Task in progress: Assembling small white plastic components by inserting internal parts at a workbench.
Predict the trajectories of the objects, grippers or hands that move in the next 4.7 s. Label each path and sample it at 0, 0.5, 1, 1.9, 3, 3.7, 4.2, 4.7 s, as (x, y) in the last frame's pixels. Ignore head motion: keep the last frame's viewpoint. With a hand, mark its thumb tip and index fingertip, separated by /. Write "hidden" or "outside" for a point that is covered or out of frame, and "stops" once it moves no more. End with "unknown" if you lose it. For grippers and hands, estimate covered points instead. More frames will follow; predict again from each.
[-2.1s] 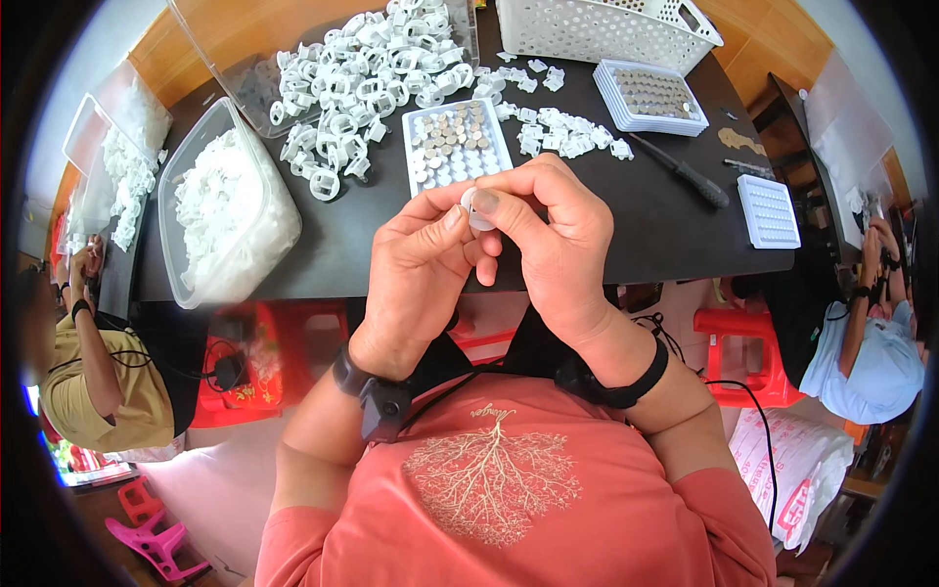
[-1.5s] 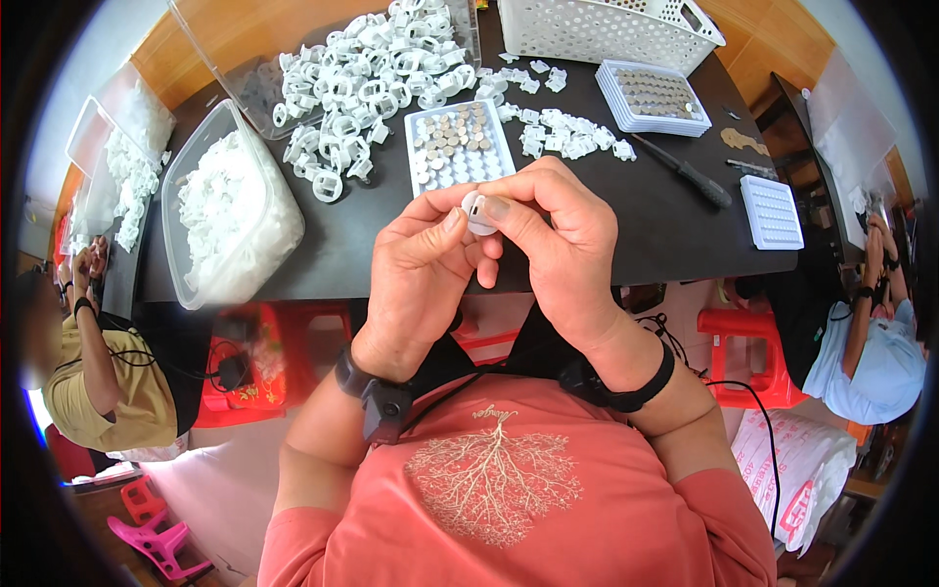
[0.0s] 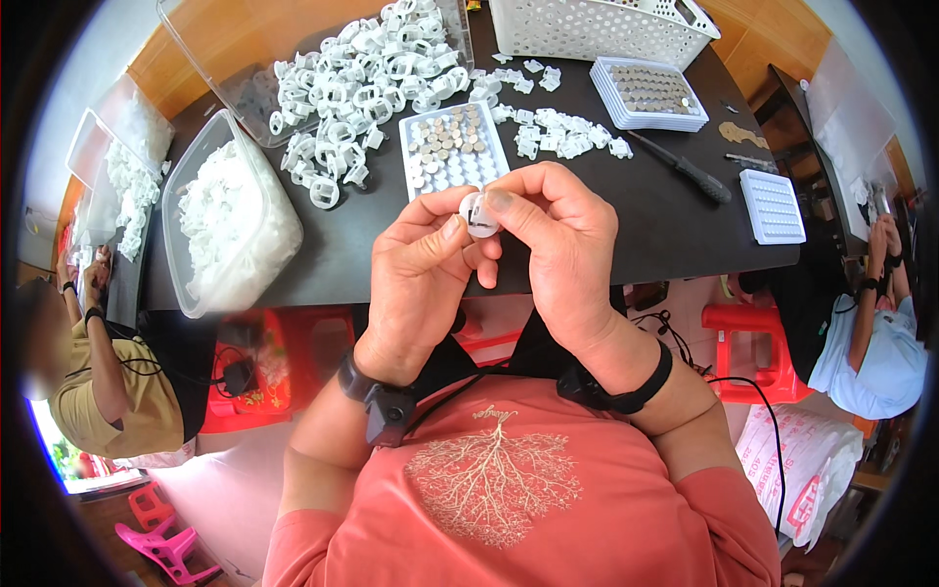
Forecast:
white round plastic housing: hidden hidden hidden hidden (454, 221) (447, 242) (379, 227) (393, 225)
white tray of button batteries: (453, 153) (453, 153) (453, 153) (453, 153) (453, 153) (453, 153) (449, 162) (462, 171)
left hand: (454, 215)/(475, 196) (450, 215)/(474, 195) (460, 225)/(477, 201) (405, 219)/(424, 186) (431, 224)/(442, 211) (411, 241)/(439, 217) (345, 237)/(370, 219) (362, 240)/(383, 213)
right hand: (493, 194)/(494, 205) (488, 199)/(495, 210) (491, 207)/(507, 214) (395, 118)/(385, 113) (473, 259)/(471, 200) (464, 265)/(453, 220) (488, 228)/(485, 218) (552, 187)/(540, 188)

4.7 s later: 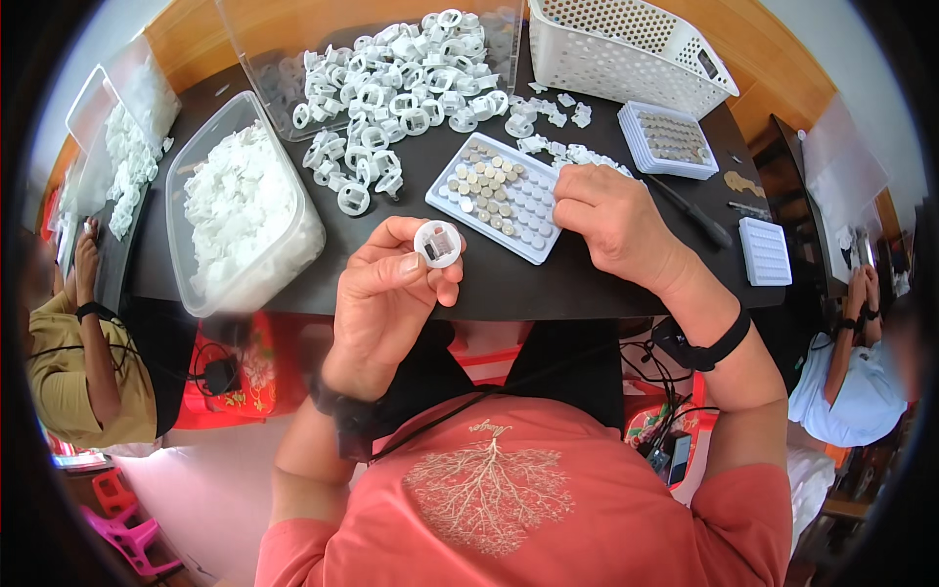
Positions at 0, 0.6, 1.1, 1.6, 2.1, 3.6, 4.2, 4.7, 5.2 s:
white round plastic housing: (437, 244) (468, 227) (490, 238) (487, 248) (493, 253) (485, 240) (482, 242) (484, 244) (499, 257)
left hand: (406, 255)/(425, 229) (442, 237)/(460, 211) (473, 251)/(486, 218) (479, 259)/(481, 229) (489, 270)/(493, 236) (468, 248)/(482, 221) (471, 247)/(479, 225) (471, 251)/(480, 227) (490, 264)/(495, 241)
right hand: (580, 221)/(571, 221) (536, 242)/(528, 236) (525, 242)/(521, 235) (508, 247)/(513, 245) (509, 254)/(522, 254) (516, 231)/(518, 225) (503, 247)/(511, 242) (498, 248)/(504, 239) (508, 256)/(514, 243)

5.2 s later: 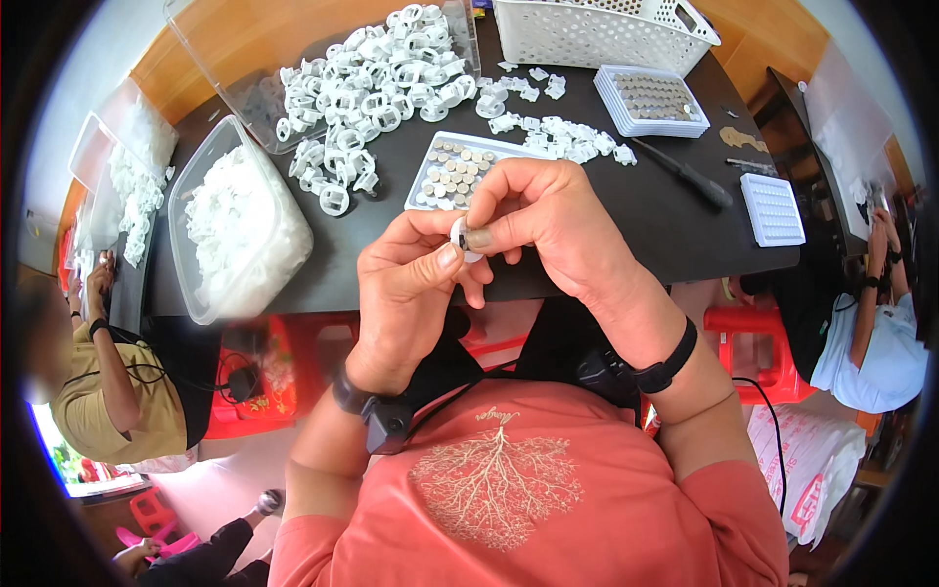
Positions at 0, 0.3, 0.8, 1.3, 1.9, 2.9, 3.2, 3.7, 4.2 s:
white round plastic housing: (467, 239) (500, 233) (510, 230) (501, 237) (452, 153) (453, 201) (454, 208) (458, 212) (464, 218)
small white plastic cover: hidden hidden hidden (566, 156) (443, 257) (461, 206) (463, 209) (465, 214) (473, 221)
left hand: (456, 246)/(463, 223) (475, 235)/(493, 219) (479, 232)/(498, 219) (473, 244)/(495, 225) (428, 159)/(440, 140) (425, 200)/(449, 175) (432, 205)/(459, 183) (434, 208)/(461, 187) (446, 216)/(466, 191)
right hand: (475, 237)/(479, 223) (502, 229)/(499, 197) (601, 155)/(589, 151) (582, 158)/(577, 154) (465, 257)/(456, 241) (481, 199)/(474, 195) (477, 201)/(471, 202) (477, 201)/(471, 202) (500, 206)/(483, 208)

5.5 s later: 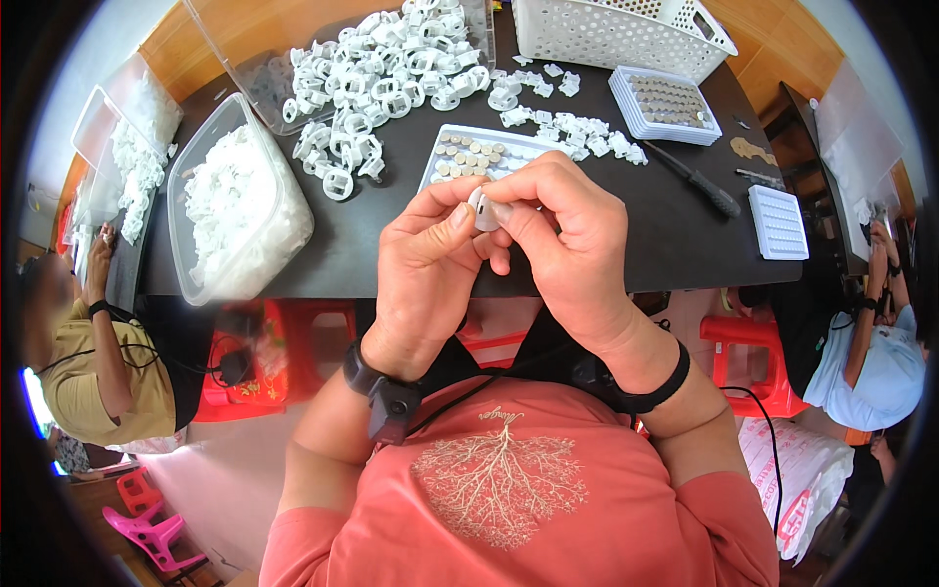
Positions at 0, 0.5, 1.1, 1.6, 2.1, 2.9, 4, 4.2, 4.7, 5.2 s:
white round plastic housing: (484, 210) (500, 205) (508, 210) (517, 212) (594, 0) stops
white round plastic housing: hidden hidden hidden hidden hidden (444, 209) (510, 222) (514, 230) (430, 196) (454, 211)
small white plastic cover: (489, 214) (507, 207) (512, 213) (510, 214) hidden hidden hidden hidden hidden hidden
left hand: (460, 205)/(484, 184) (481, 205)/(498, 174) (486, 210)/(504, 187) (486, 212)/(504, 192) (428, 227)/(441, 209) (430, 230)/(445, 182) (474, 217)/(493, 192) (480, 228)/(508, 213) (397, 199)/(428, 188) (429, 227)/(453, 194)
right hand: (515, 202)/(502, 199) (521, 196)/(528, 193) (521, 209)/(530, 206) (513, 217)/(525, 207) (417, 112)/(401, 103) (472, 230)/(458, 191) (519, 244)/(498, 194) (523, 246)/(500, 195) (528, 235)/(525, 213) (526, 200)/(521, 198)

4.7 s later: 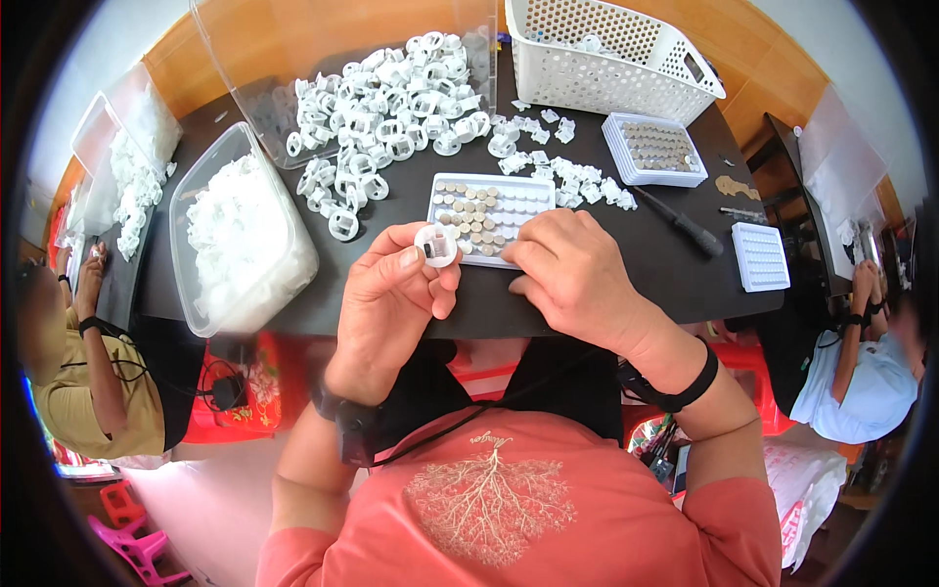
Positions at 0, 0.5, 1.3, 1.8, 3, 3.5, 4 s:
white round plastic housing: (436, 245) (457, 259) (467, 275) (458, 278) (452, 267) (453, 268) (462, 269)
left hand: (405, 248)/(433, 236) (435, 275)/(455, 242) (458, 290)/(461, 259) (457, 297)/(453, 266) (435, 275)/(448, 248) (436, 278)/(451, 249) (448, 279)/(457, 253)
right hand: (524, 279)/(521, 260) (522, 246)/(517, 244) (496, 272)/(490, 275) (481, 277)/(479, 274) (518, 230)/(514, 230) (517, 254)/(511, 253) (491, 264)/(493, 256)

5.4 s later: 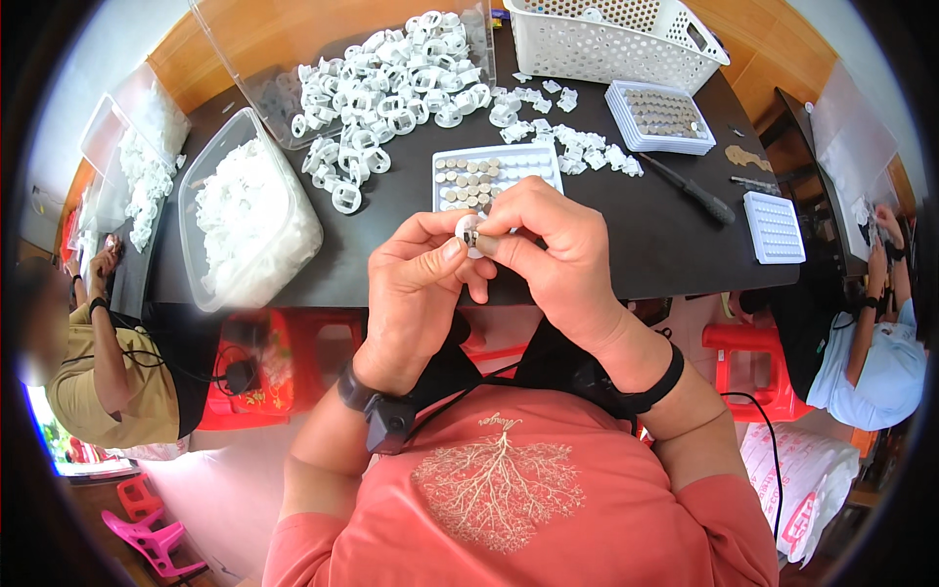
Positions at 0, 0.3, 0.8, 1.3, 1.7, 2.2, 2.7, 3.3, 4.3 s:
white round plastic housing: (471, 235) (477, 241) (486, 233) (491, 233) (500, 241) (502, 244) (500, 232) (505, 236) (507, 241)
left hand: (454, 239)/(470, 216) (463, 244)/(473, 221) (473, 238)/(484, 218) (488, 250)/(489, 209) (513, 261)/(503, 216) (518, 262)/(508, 222) (487, 242)/(500, 216) stops
right hand: (493, 235)/(496, 237) (494, 239)/(500, 241) (495, 224)/(503, 214) (505, 232)/(503, 214) (523, 236)/(519, 229) (524, 236)/(523, 226) (523, 255)/(518, 233) (574, 172)/(571, 167) (590, 181)/(592, 172)

